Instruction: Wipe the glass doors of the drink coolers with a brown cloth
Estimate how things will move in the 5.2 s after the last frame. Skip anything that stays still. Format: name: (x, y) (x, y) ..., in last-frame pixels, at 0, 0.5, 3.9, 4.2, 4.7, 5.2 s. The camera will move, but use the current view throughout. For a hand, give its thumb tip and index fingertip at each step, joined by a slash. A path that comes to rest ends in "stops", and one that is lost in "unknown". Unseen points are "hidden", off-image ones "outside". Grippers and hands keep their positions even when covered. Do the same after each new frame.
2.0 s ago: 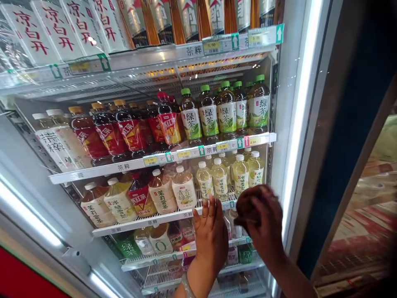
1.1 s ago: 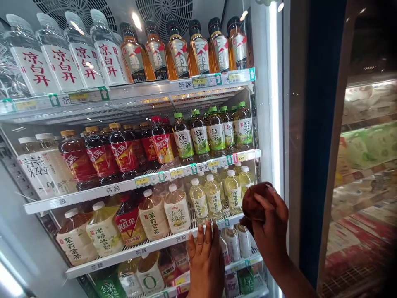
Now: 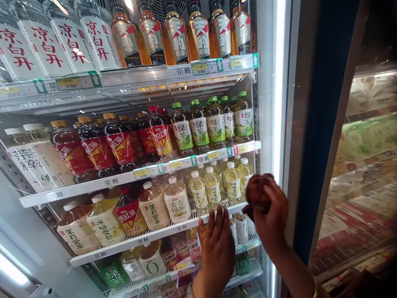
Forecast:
brown cloth: (258, 193) (264, 186) (265, 173) (254, 208) (251, 213) (252, 215)
left hand: (226, 232)/(226, 212) (224, 213)/(226, 194) (233, 212)/(234, 195) (233, 214)/(236, 198) (233, 215)/(235, 198) (236, 216)/(233, 199)
right hand: (256, 201)/(262, 188) (260, 195)/(270, 179) (260, 187)/(256, 176) (250, 212)/(251, 199) (246, 219)/(240, 209) (247, 222)/(242, 211)

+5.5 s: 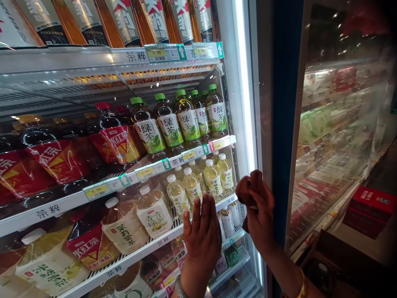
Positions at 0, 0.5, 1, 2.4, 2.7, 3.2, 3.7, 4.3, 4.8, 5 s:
brown cloth: (250, 191) (242, 193) (218, 205) (171, 213) (158, 248) (146, 253) (135, 253) (71, 273) (83, 268) (108, 274)
left hand: (212, 219)/(213, 200) (200, 229)/(202, 208) (182, 242)/(176, 219) (134, 267)/(123, 250) (125, 274)/(106, 262) (131, 283)/(106, 266) outside/(123, 279) (91, 278)/(50, 277) (100, 275)/(101, 267) (109, 283)/(112, 270)
right hand: (248, 201)/(244, 191) (243, 205)/(239, 195) (217, 219)/(214, 206) (176, 232)/(160, 228) (159, 265)/(145, 259) (148, 269)/(134, 259) outside/(137, 282) (151, 247)/(122, 241) (144, 250)/(118, 242) (142, 254)/(123, 241)

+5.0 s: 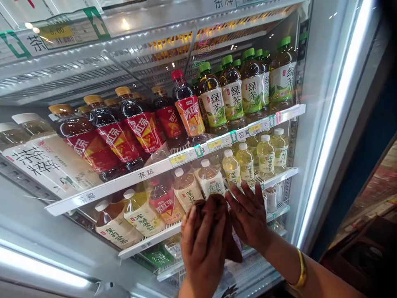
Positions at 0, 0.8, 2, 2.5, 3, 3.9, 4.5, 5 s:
brown cloth: (214, 219) (219, 218) (189, 219) (192, 221) (204, 225) (172, 238) (199, 231) (164, 249)
left hand: (214, 226)/(221, 216) (226, 232)/(231, 226) (199, 225)/(206, 219) (197, 232)/(195, 223) (203, 237)/(212, 229) (182, 240)/(180, 234) (198, 245)/(207, 235) (172, 248)/(174, 247)
right hand: (233, 209)/(228, 194) (232, 210)/(227, 196) (227, 206)/(218, 193) (215, 218)/(205, 203) (215, 222)/(203, 204) (217, 216)/(204, 204) stops

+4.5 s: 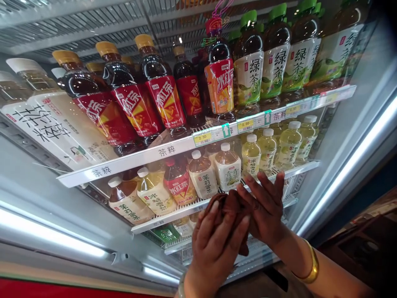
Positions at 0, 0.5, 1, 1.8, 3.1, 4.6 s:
brown cloth: (228, 215) (188, 229) (153, 229) (178, 237) hidden (223, 186)
left hand: (227, 229)/(240, 220) (194, 229)/(201, 228) (174, 227)/(166, 226) (180, 234)/(180, 231) unknown
right hand: (246, 203)/(241, 188) (245, 201)/(240, 189) (245, 202)/(240, 189) (244, 201)/(239, 188) (242, 200)/(235, 186) (241, 173)/(221, 149)

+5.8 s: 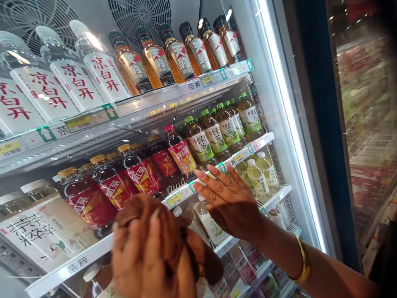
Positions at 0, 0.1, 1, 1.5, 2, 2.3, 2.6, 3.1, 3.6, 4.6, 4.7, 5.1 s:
brown cloth: (163, 234) (206, 222) (222, 206) (225, 195) (217, 193) (223, 185) (234, 165) (240, 158) (249, 155) (256, 128) stops
left hand: (183, 235)/(160, 221) (205, 234)/(207, 213) (220, 217)/(229, 196) (224, 210)/(234, 188) (215, 207)/(220, 181) (225, 201)/(231, 175) (244, 178)/(249, 152) (243, 175)/(249, 144) (256, 174)/(262, 148) (263, 147)/(276, 123) (262, 135)/(272, 110) (260, 103)/(271, 74)
right hand: (206, 205)/(192, 185) (209, 203)/(194, 185) (224, 184)/(210, 172) (231, 176)/(219, 163) (233, 177)/(219, 162) (240, 163)/(225, 153) (243, 154)/(234, 135) (252, 148)/(249, 125) (255, 146)/(251, 123) (259, 127)/(259, 98) (261, 122)/(260, 93) (260, 93)/(250, 69)

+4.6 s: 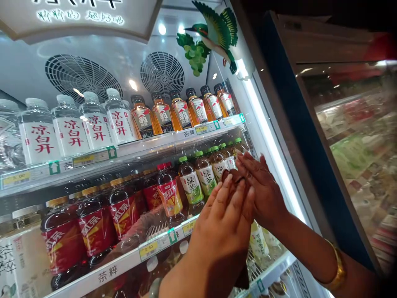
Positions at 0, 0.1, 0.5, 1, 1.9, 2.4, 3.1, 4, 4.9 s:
brown cloth: (234, 189) (233, 191) (237, 191) (237, 154) (247, 140) (246, 137) (240, 131) (214, 131) (178, 145)
left hand: (240, 212)/(253, 188) (239, 198)/(249, 174) (240, 164)/(248, 141) (241, 128)/(249, 108) (250, 108)/(257, 88) (251, 104)/(256, 86) (237, 87)/(243, 71) (202, 85)/(204, 70) (152, 103)/(161, 73)
right hand: (242, 184)/(237, 161) (244, 180)/(237, 156) (243, 152)/(234, 132) (245, 126)/(235, 109) (248, 103)/(241, 89) (250, 102)/(243, 88) (241, 95)/(234, 78) (212, 97)/(204, 77) (171, 106)/(164, 85)

